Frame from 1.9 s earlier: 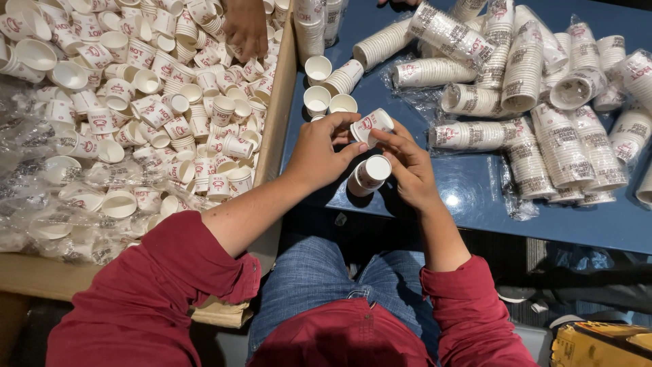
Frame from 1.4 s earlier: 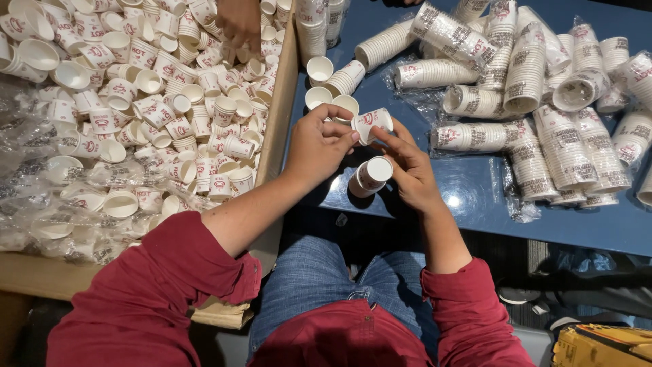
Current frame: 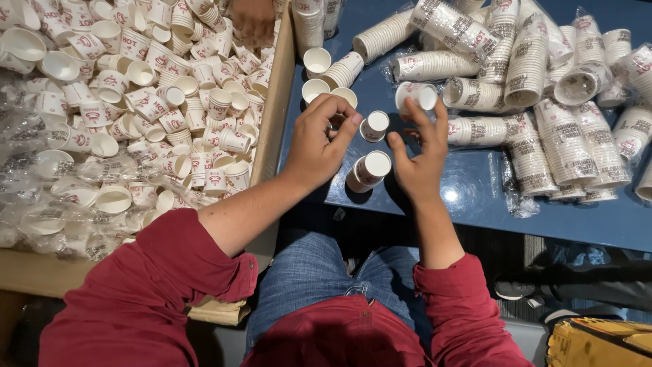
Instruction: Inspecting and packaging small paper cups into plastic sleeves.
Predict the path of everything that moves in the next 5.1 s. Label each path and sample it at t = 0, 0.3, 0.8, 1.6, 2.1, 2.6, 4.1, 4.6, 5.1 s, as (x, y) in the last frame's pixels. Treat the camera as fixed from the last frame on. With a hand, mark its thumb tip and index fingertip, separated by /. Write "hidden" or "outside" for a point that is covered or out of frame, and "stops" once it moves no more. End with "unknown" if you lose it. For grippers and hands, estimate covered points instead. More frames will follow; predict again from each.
white paper cup with red print: (416, 97) (430, 120) (414, 148) (394, 161) (381, 162) (376, 164) hidden hidden hidden
white paper cup with red print: (374, 125) (374, 125) (374, 125) (374, 125) (374, 125) (374, 125) (408, 127) (390, 144) (392, 152)
left hand: (358, 116)/(352, 119) (395, 178)/(401, 124) (391, 194)/(407, 171) (376, 172)/(385, 157) (367, 171)/(369, 160) (371, 168)/(358, 162) (377, 171)/(390, 129) (382, 164)/(382, 118) (378, 166)/(391, 133)
right hand: (390, 135)/(408, 99) (436, 175)/(436, 132) (402, 171)/(437, 154) (397, 174)/(419, 147) (388, 171)/(392, 152) (383, 179)/(385, 155) (404, 151)/(424, 142) (402, 161)/(424, 139) (397, 172)/(419, 149)

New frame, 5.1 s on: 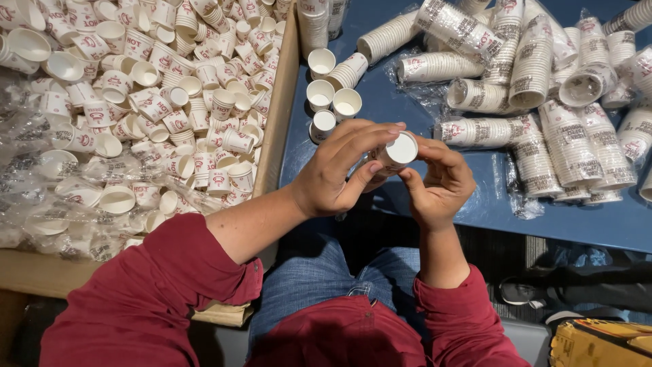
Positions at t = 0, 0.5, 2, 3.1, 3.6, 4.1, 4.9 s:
white paper cup with red print: (346, 104) (346, 104) (344, 104) (348, 98) (358, 106) (368, 125) (394, 146)
white paper cup with red print: hidden hidden hidden (382, 120) (362, 95) stops
left hand: (382, 165)/(395, 132) (375, 164)/(383, 146) (329, 133)/(340, 96) (345, 109)/(341, 81) (351, 116)/(344, 87) (373, 143)/(354, 117) (378, 160)/(379, 138)
right hand: (400, 172)/(422, 148) (392, 174)/(405, 151) (352, 132)/(344, 108) (400, 111)/(400, 100) (406, 105)/(413, 90) (392, 151)/(386, 118) (402, 161)/(401, 118)

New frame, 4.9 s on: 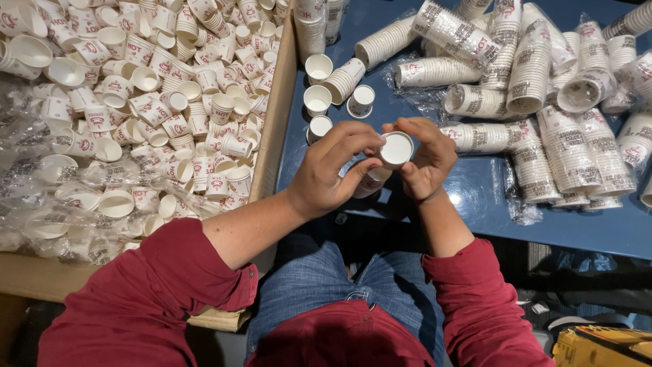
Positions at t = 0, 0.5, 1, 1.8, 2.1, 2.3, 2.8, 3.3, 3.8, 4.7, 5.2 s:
white paper cup with red print: (394, 150) (394, 147) (391, 164) (381, 169) (377, 171) (376, 171) hidden hidden hidden hidden hidden
white paper cup with red print: hidden hidden hidden hidden hidden hidden hidden hidden hidden (354, 104) (365, 112)
white paper cup with red print: (361, 101) (361, 101) (361, 101) (361, 101) (361, 101) (361, 101) (361, 101) (359, 104) (366, 120) (398, 99) (387, 104)
left hand: (378, 164)/(379, 142) (376, 160)/(381, 136) (380, 175)/(389, 150) (370, 179)/(368, 169) (363, 178)/(363, 172) (362, 178)/(361, 174) (348, 132)/(346, 127) (338, 133)/(341, 113) (367, 142)/(355, 114) (341, 117)/(330, 105) (349, 121)/(340, 112)
right hand: (402, 165)/(401, 122) (409, 155)/(404, 120) (405, 172)/(393, 139) (396, 173)/(382, 149) (394, 176)/(379, 157) (389, 169)/(375, 156) (392, 125)/(388, 111) (362, 132)/(350, 108) (380, 135)/(371, 119) (397, 117)/(397, 105) (401, 119)/(396, 106)

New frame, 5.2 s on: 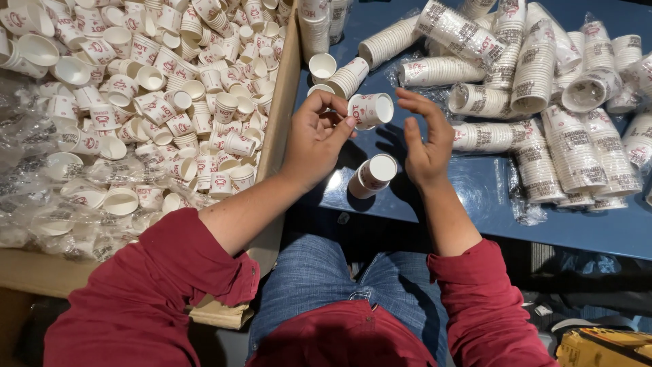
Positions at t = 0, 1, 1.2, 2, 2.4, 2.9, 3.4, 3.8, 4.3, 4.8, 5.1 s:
white paper cup with red print: (370, 110) (406, 156) (401, 165) (403, 168) (395, 161) (386, 166) hidden hidden hidden hidden hidden
white paper cup with red print: (394, 101) (368, 112) (368, 112) (368, 112) (368, 112) (368, 112) (368, 112) (369, 112) (398, 107) (408, 132) (408, 158)
left hand: (354, 119)/(345, 110) (386, 181)/(391, 153) (383, 181)/(395, 152) (388, 177)/(394, 148) (380, 168)/(392, 146) (371, 166)/(376, 161) (352, 153)/(364, 140) (353, 138)/(362, 123) (362, 140)/(375, 114) (375, 169)/(387, 140) (392, 185)/(394, 149)
right hand: (406, 118)/(402, 104) (411, 182)/(430, 137) (405, 183)/(417, 151) (411, 182)/(428, 152) (402, 176)/(418, 146) (392, 174)/(398, 155) (419, 141)/(418, 115) (369, 137)/(359, 119) (403, 132)/(395, 119) (410, 154)/(427, 115) (402, 186)/(427, 143)

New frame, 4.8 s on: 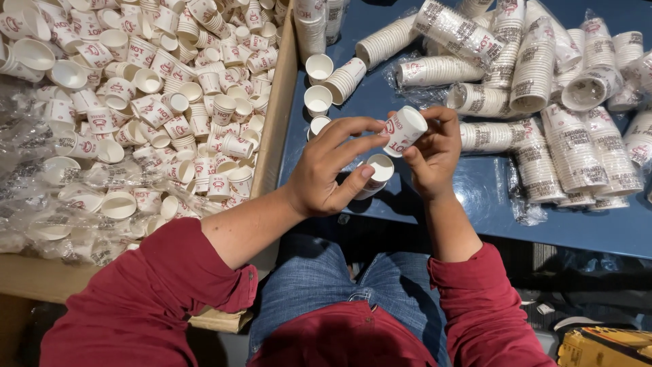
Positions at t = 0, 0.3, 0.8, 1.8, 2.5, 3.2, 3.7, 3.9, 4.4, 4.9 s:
white paper cup with red print: (403, 129) (404, 155) (393, 156) (378, 167) hidden hidden hidden hidden hidden hidden
short stack of upside-down paper cups: (319, 128) (319, 128) (319, 128) (319, 128) (319, 128) (342, 140) (352, 136) (349, 137) (348, 140) (338, 141)
left hand: (372, 167)/(383, 138) (388, 183)/(390, 147) (378, 170)/(389, 142) (362, 180)/(363, 165) (325, 135)/(333, 107) (330, 156)/(343, 126) (348, 152)/(345, 106) (352, 160)/(344, 110) (337, 156)/(338, 126) (325, 155)/(339, 114)
right hand: (406, 151)/(423, 113) (399, 184)/(424, 141) (403, 163)/(410, 142) (377, 179)/(387, 158) (419, 159)/(422, 108) (413, 132)/(358, 131) (415, 144)/(357, 125) (414, 152)/(349, 132) (410, 157)/(346, 136) (443, 147)/(400, 104)

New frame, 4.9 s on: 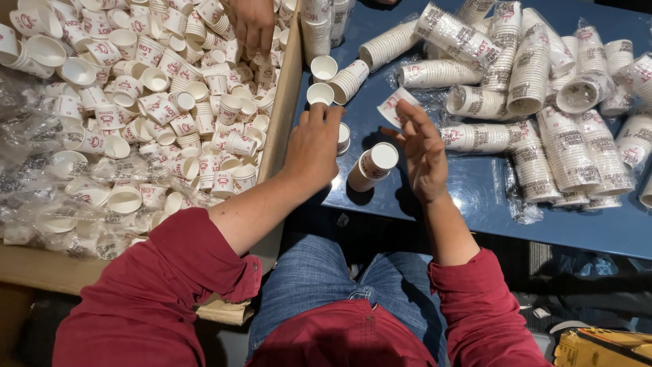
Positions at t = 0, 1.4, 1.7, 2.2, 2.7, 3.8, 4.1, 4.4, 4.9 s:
tall stack of upside-down paper cups: (371, 168) (371, 168) (371, 168) (371, 168) (371, 168) (371, 168) (371, 168) (377, 167) (383, 158)
white paper cup with red print: (398, 107) (419, 131) (413, 135) (402, 140) (391, 146) (385, 159) (379, 164) hidden hidden
left hand: (327, 153)/(340, 113) (388, 181)/(385, 139) (390, 190)/(399, 143) (385, 178)/(389, 129) (381, 165)/(382, 124) (373, 167)/(376, 153) (367, 178)/(363, 165) (370, 185)/(369, 160) (371, 185)/(388, 143)
right hand: (444, 145)/(401, 103) (425, 152)/(435, 107) (400, 162)/(436, 127) (410, 162)/(425, 133) (398, 171)/(407, 146) (385, 172)/(399, 154) (376, 179)/(390, 163) (359, 187)/(398, 132) (358, 197)/(354, 174)

